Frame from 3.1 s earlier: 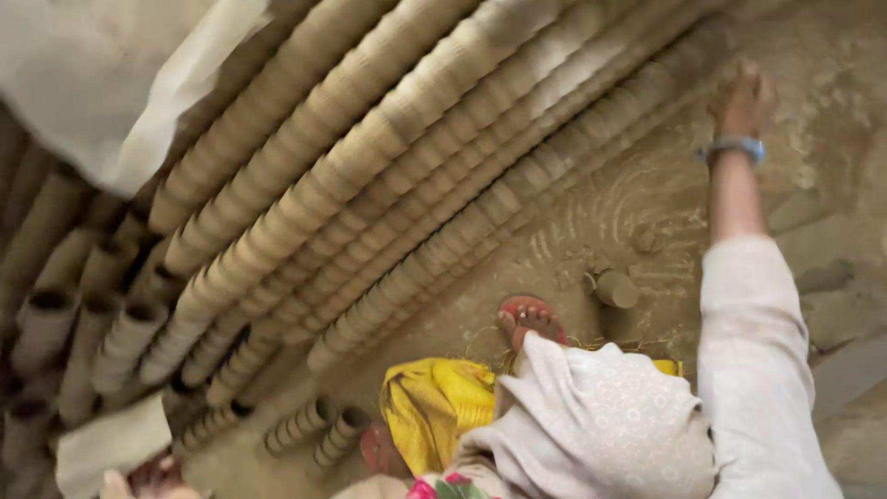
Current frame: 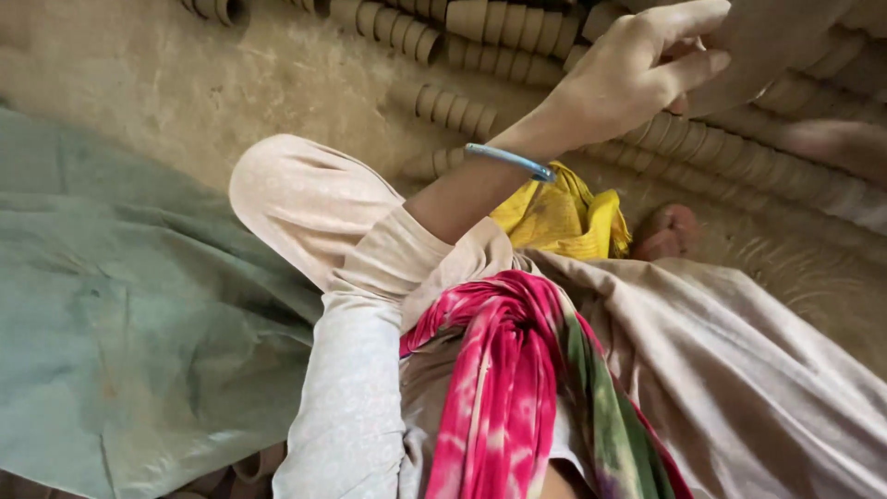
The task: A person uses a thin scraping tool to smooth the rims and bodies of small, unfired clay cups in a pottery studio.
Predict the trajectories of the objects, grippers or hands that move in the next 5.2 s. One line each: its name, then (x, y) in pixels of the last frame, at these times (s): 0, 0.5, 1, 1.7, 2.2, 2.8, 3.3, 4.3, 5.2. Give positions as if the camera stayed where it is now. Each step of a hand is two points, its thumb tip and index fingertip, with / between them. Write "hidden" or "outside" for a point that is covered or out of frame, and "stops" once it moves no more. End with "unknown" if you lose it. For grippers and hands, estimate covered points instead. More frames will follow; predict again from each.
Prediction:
thin flat scraping sheet: (762, 55) (544, 135) (495, 152) (523, 145) (604, 116) (660, 124) (661, 133) (699, 51) (545, 126)
short stack of clay cups: (435, 164) (435, 164) (463, 151) (557, 114) (551, 123) (557, 130) (541, 91) stops
small unfired clay cup: hidden hidden hidden (557, 112) (561, 116) (561, 117) (546, 104) (552, 95) (530, 150)
left hand: (719, 61)/(725, 29) (459, 117)/(455, 114) (441, 145)/(441, 138) (536, 153)/(532, 127) (542, 144)/(541, 106) (545, 136)/(555, 89) (543, 121)/(549, 83) (546, 54)/(561, 65) (552, 118)/(559, 122)

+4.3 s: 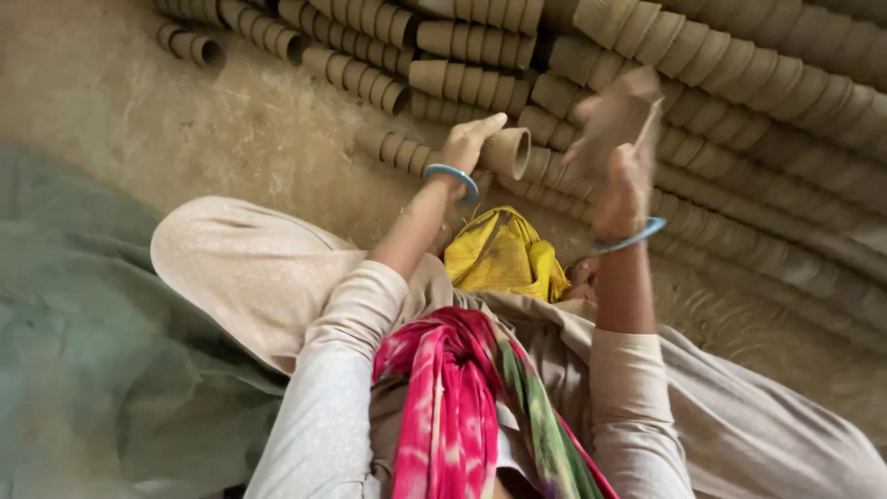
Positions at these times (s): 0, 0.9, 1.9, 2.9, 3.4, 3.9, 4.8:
thin flat scraping sheet: (617, 128) (493, 182) (537, 167) (515, 188) (510, 203) (541, 199) (526, 197)
small unfired clay cup: (504, 151) (484, 200) (525, 218) (497, 216) (500, 212) (536, 221) (517, 212)
left hand: (498, 117)/(512, 126) (503, 173)/(509, 176) (521, 187)/(518, 195) (524, 203)/(527, 192) (509, 188)/(515, 201) (542, 196)/(544, 214) (515, 181)/(535, 182)
right hand: (610, 158)/(622, 100) (463, 227)/(472, 171) (541, 150)/(531, 136) (494, 207)/(516, 158) (503, 187)/(537, 136) (518, 195)/(550, 147) (501, 209)/(537, 159)

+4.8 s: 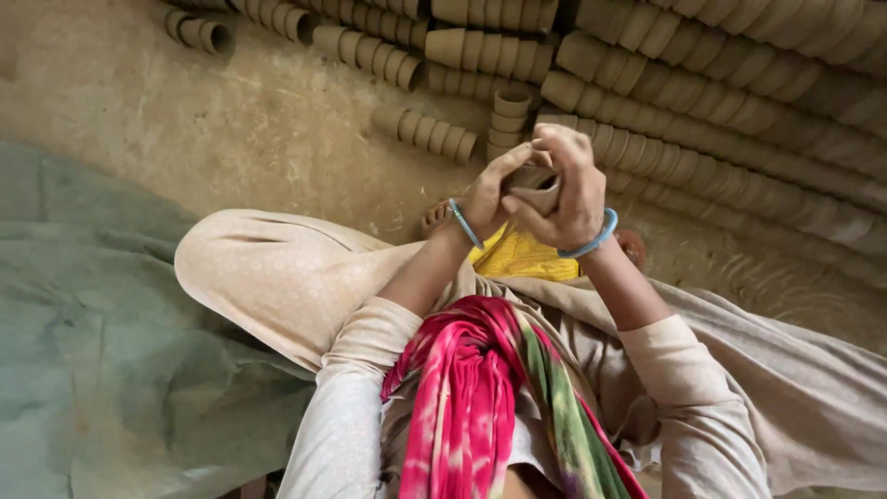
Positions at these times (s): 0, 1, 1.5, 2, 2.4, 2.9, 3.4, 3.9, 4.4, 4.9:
thin flat scraping sheet: (538, 177) (535, 176) (534, 180) (566, 159) (521, 167) (536, 174) (550, 184) (555, 167) (567, 147) (565, 165)
small unfired clay cup: (531, 191) (524, 188) (518, 191) (511, 175) (516, 184) (513, 185) (524, 193) (531, 205) (530, 201) (507, 179)
left hand: (527, 157)/(549, 157) (513, 155)/(533, 160) (505, 150)/(530, 158) (492, 138)/(514, 153) (503, 147)/(511, 164) (513, 143)/(519, 151) (524, 154)/(522, 158) (529, 165)/(542, 164) (518, 162)/(538, 174) (494, 137)/(518, 152)
right hand: (511, 191)/(547, 135) (506, 191)/(545, 124) (509, 186)/(544, 120) (547, 153)/(567, 111) (503, 192)/(529, 135) (511, 179)/(528, 129) (555, 135)/(529, 128) (565, 122)/(562, 105) (562, 120)/(570, 97) (547, 155)/(579, 95)

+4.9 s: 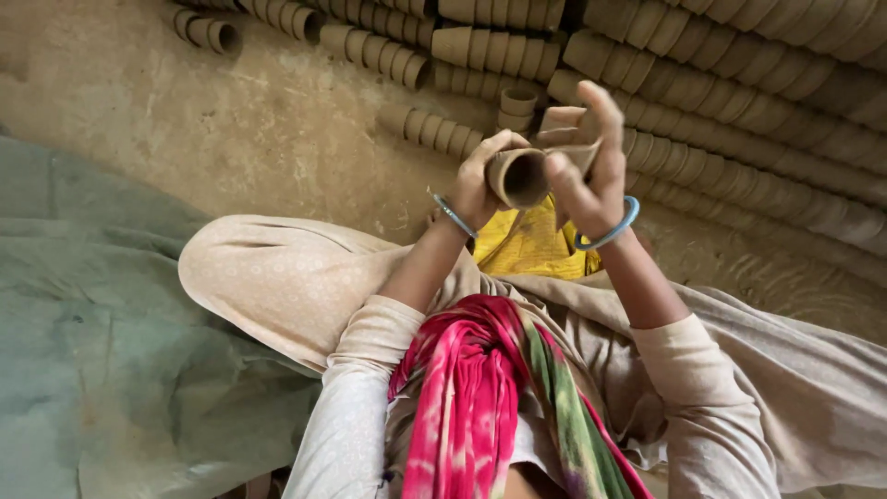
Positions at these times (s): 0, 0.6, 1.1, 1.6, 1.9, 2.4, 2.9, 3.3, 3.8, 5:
thin flat scraping sheet: (575, 164) (625, 144) (647, 145) (679, 138) (674, 130) (644, 146) (576, 175) (540, 199) (579, 174) (571, 174)
small unfired clay cup: (517, 177) (376, 169) (391, 182) stops
small unfired clay cup: (518, 101) (518, 101) (518, 101) (510, 138) (534, 163) (553, 151) (554, 191) (531, 207) (557, 188) (543, 192)
left hand: (503, 135)/(528, 150) (401, 153)/(398, 148) (463, 119)/(453, 92) (516, 160)/(507, 148) (533, 188)/(522, 174) (524, 133)/(545, 127) (563, 165)/(563, 163) (546, 183)/(543, 179) (550, 153)/(556, 152) (529, 155)/(541, 174)
right hand: (557, 154)/(591, 93) (603, 133)/(652, 82) (620, 133)/(676, 83) (649, 120)/(716, 74) (643, 114)/(711, 62) (632, 128)/(661, 84) (563, 172)/(581, 123) (518, 207)/(528, 156) (562, 166)/(580, 115) (551, 165)/(579, 113)

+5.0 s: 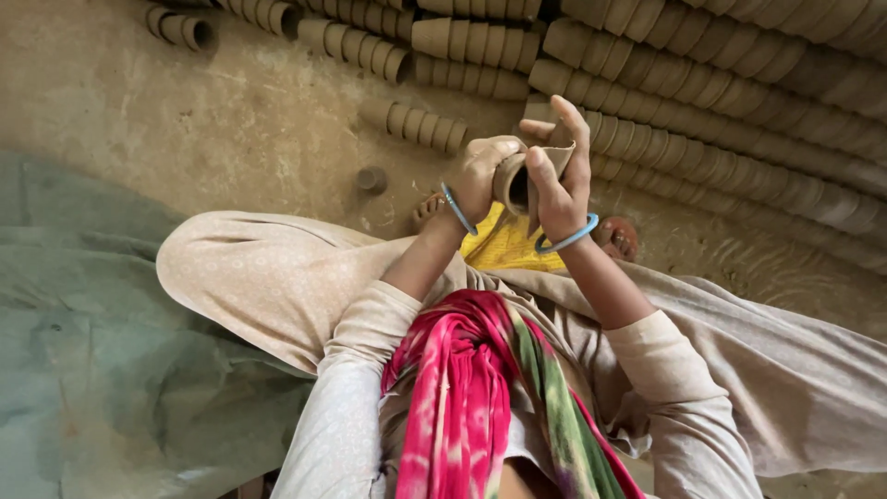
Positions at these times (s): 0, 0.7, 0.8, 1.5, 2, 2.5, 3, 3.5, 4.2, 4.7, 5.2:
thin flat scraping sheet: (552, 166) (540, 178) (556, 165) (546, 170) (542, 173) (565, 152) (541, 168) (536, 171) (582, 157) (615, 148) (625, 156)
small unfired clay cup: (516, 183) (519, 173) (522, 170) (515, 186) (517, 193) (501, 157) (513, 180) (515, 175) (365, 151) (354, 169) (376, 181)
left hand: (509, 149)/(523, 167) (499, 142)/(522, 145) (505, 140)/(523, 144) (508, 146)/(520, 155) (506, 157)/(521, 168) (469, 135)/(493, 119) (507, 144)/(522, 156) (491, 147)/(510, 152) (367, 140)/(366, 131) (372, 156)/(370, 149) (546, 175)/(547, 170)
right hand: (530, 157)/(556, 104) (555, 137)/(548, 111) (552, 141)/(555, 105) (545, 140)/(550, 104) (546, 129)/(547, 112) (564, 124)/(574, 97) (519, 149)/(541, 104) (546, 128)/(551, 111) (612, 97)/(611, 83) (667, 89)/(662, 75) (676, 97)/(670, 82)

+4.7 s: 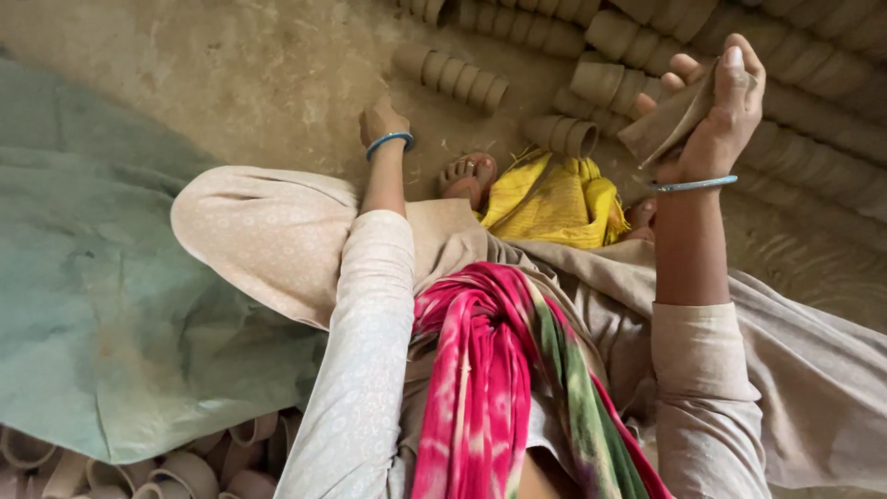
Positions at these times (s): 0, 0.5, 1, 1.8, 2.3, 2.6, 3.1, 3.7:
thin flat scraping sheet: (668, 122) (678, 132) (645, 136) (583, 161) (591, 184) (615, 178) (596, 191) (630, 167)
small unfired clay cup: (377, 125) (400, 140) stops
small unfired clay cup: (579, 137) (584, 132) (532, 119) (574, 166) (579, 182) (605, 178) (585, 187) (611, 210)
left hand: (397, 111)/(395, 103) (582, 145)/(583, 140) (521, 111)/(510, 112) (571, 142)/(577, 139) (590, 159)/(598, 160) (601, 136)/(595, 146) (596, 181)/(602, 170) (603, 160)/(597, 178)
right hand: (742, 55)/(738, 38) (753, 66)/(746, 46) (702, 70)/(695, 51) (552, 182)/(579, 126) (555, 218)/(565, 160) (612, 143)/(619, 105) (549, 224)/(554, 173) (670, 112)/(630, 109)

